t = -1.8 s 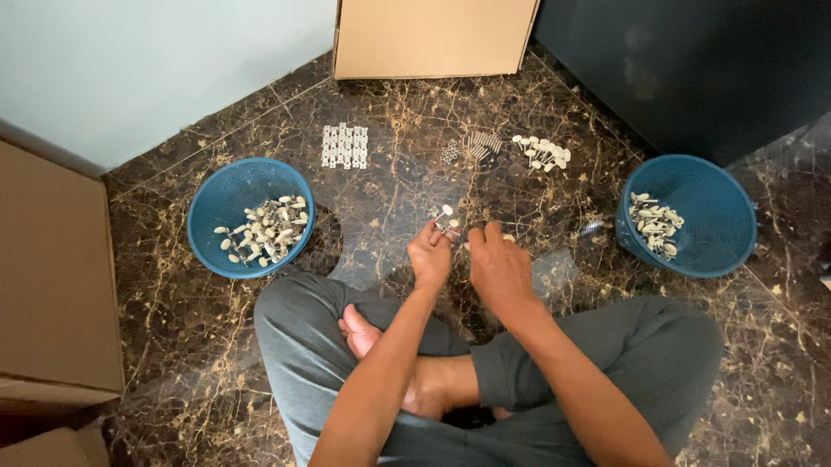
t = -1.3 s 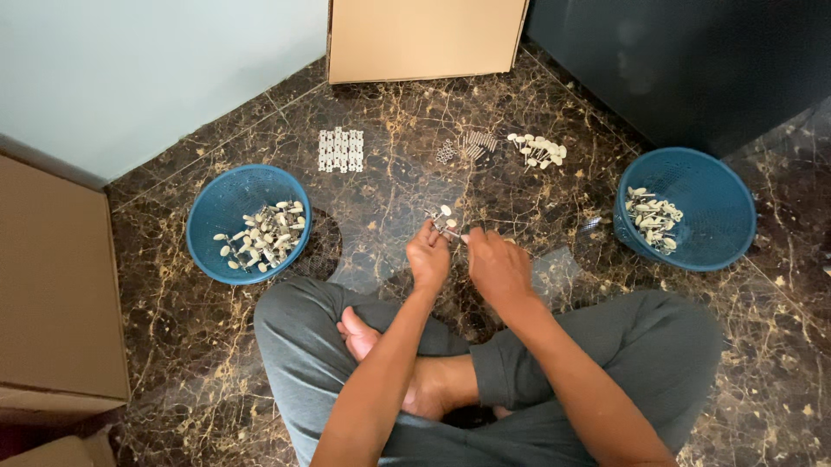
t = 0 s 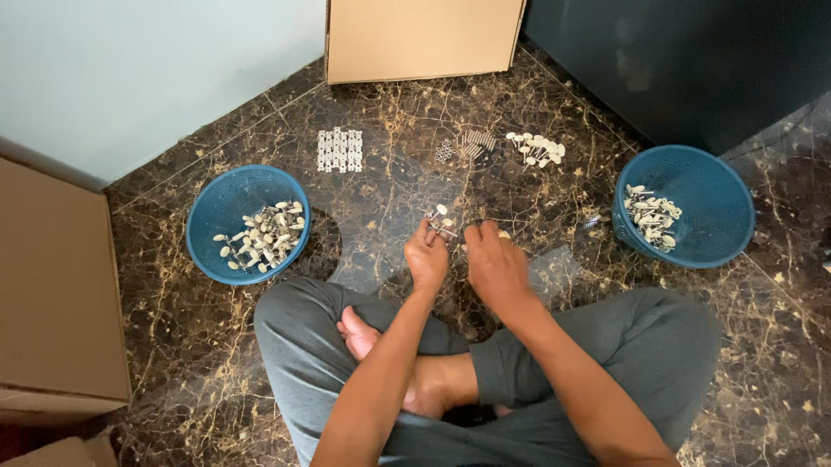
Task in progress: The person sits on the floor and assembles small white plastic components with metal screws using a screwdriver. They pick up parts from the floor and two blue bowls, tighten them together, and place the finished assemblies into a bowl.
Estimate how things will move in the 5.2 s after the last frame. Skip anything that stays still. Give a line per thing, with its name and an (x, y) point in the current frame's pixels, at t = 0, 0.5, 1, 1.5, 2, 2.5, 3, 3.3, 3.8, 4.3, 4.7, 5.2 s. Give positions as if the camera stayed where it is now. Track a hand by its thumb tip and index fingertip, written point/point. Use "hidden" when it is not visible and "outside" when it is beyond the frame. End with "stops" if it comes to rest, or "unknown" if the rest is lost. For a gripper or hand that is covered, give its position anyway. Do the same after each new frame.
right hand: (472, 249)/(476, 241) (469, 244)/(475, 243) (470, 248)/(474, 239) (471, 242)/(480, 241) (464, 253)/(473, 239) (477, 247)/(479, 236) (460, 251)/(468, 255) (465, 251)/(468, 253) (467, 252)/(470, 243) (462, 254)/(464, 254) (467, 248)/(465, 240) (483, 246)/(481, 228)

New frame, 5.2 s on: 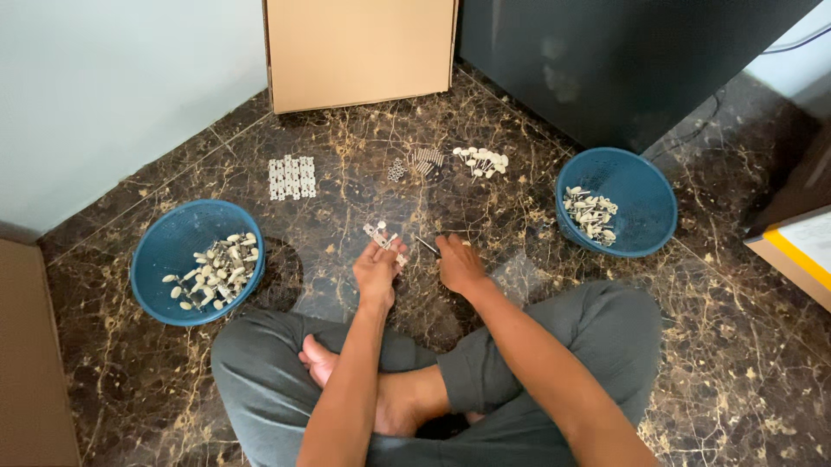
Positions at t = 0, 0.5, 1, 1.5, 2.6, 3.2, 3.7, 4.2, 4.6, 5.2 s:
metal tuner plate with white knobs: (384, 244) (390, 242) (397, 240) (398, 237) (417, 255) (416, 254) (417, 257) (414, 261) (416, 270) (415, 272)
tuning peg with white knob: hidden hidden (476, 181) (462, 218) (431, 271) (429, 269) (430, 270) (427, 278) (424, 287) (421, 288)
left hand: (395, 246)/(385, 235) (400, 246)/(392, 237) (407, 243)/(399, 233) (404, 244)/(402, 229) (423, 265)/(425, 245) (421, 262)/(425, 246) (421, 265)/(425, 248) (418, 267)/(419, 252) (416, 277)/(420, 264) (414, 280)/(415, 266)
right hand: (443, 258)/(439, 241) (485, 192)/(482, 177) (473, 201)/(469, 191) (463, 216)/(461, 218) (436, 269)/(429, 266) (433, 268)/(428, 262) (435, 267)/(426, 264) (431, 272)/(414, 269) (428, 283)/(415, 289) (419, 288)/(411, 289)

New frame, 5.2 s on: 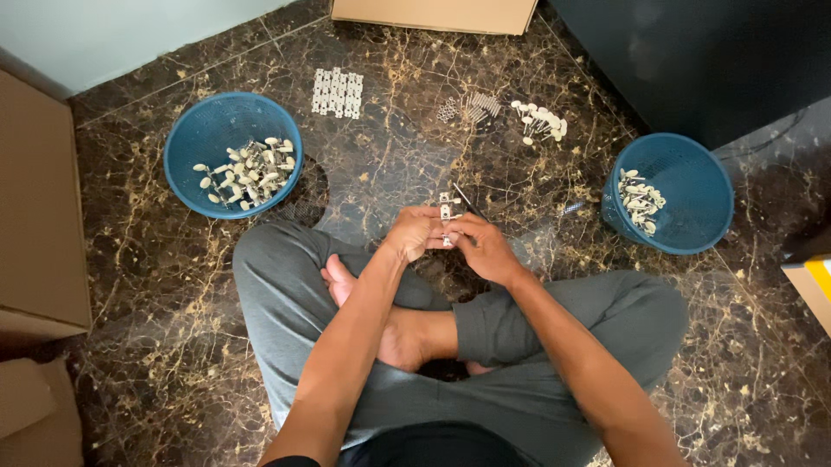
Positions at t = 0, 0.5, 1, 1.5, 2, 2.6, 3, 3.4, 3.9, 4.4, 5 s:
metal tuner plate with white knobs: (445, 219) (447, 220) (449, 213) (450, 213) (448, 211) (464, 202) (465, 204) (467, 208) (469, 207) (475, 202) (462, 195)
tuning peg with white knob: (453, 235) (456, 236) (460, 229) (460, 229) (459, 228) (475, 217) (475, 221) (474, 223) (475, 223) (477, 222) (465, 219)
left hand: (442, 227)/(446, 214) (445, 230)/(450, 214) (451, 221)/(456, 206) (455, 221)/(458, 205) (454, 217)/(455, 198) (467, 239)/(468, 208) (475, 245)/(470, 211) (477, 240)/(468, 218) (472, 234)/(465, 218) (479, 235)/(479, 197) (464, 228)/(456, 193)
right hand: (450, 235)/(442, 234) (457, 239)/(450, 228) (456, 234)/(447, 222) (461, 225)/(454, 227) (463, 225)/(454, 219) (475, 212)/(469, 215) (476, 217)/(472, 224) (475, 218)/(472, 226) (477, 220)/(475, 230) (477, 220)/(480, 233) (467, 221)/(466, 222)

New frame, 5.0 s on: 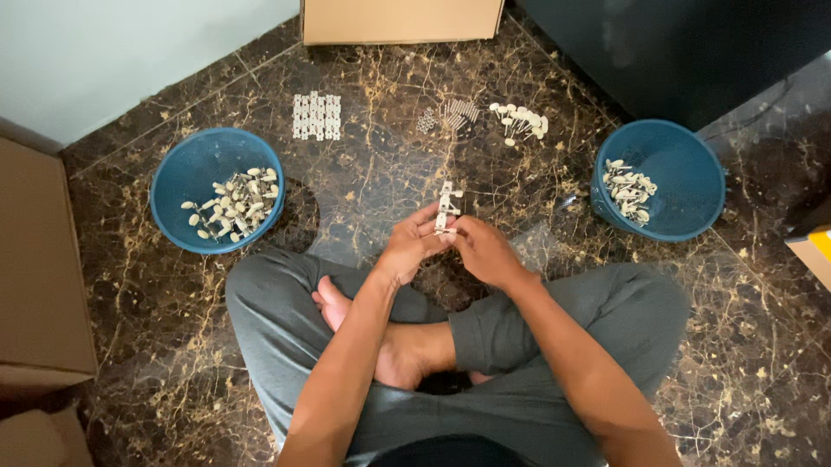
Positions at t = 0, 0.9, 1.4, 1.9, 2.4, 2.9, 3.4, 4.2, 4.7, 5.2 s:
metal tuner plate with white knobs: (444, 208) (422, 194) (413, 185) (415, 185) (422, 186) (433, 197) (435, 198) (411, 194) (401, 191) (393, 188)
tuning peg with white knob: (449, 231) (437, 209) (432, 196) (432, 194) (441, 199) (450, 211) (450, 215) (429, 206) (422, 200) (414, 194)
small metal post: hidden hidden (463, 131) (466, 150) (469, 189) (446, 210) hidden hidden hidden hidden
left hand: (449, 240)/(439, 205) (427, 200)/(427, 199) (423, 190)/(423, 188) (423, 189)/(425, 186) (430, 190)/(435, 191) (435, 204)/(443, 203) (439, 205)/(445, 204) (412, 202)/(413, 202) (408, 207)/(408, 203) (400, 201)/(401, 191)
right hand: (451, 233)/(452, 234) (477, 154)/(473, 162) (470, 136)/(466, 130) (468, 148)/(469, 146) (477, 188)/(472, 191) (450, 208)/(446, 200) (445, 214)/(441, 206) (444, 193)/(439, 186) (427, 144)/(417, 132) (423, 146)/(416, 145)

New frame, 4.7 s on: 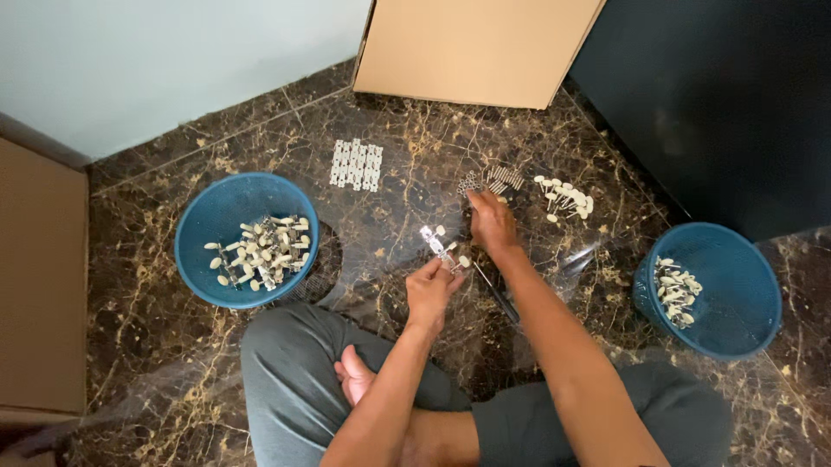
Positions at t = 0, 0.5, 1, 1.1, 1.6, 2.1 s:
small metal gear: hidden (470, 204) (470, 212) (471, 216) (461, 265) (462, 266)
right hand: (476, 207)/(466, 193) (470, 208)/(464, 206) (470, 213)/(469, 212) (469, 219)/(471, 218) (464, 267)/(461, 260) (464, 267)/(465, 263)

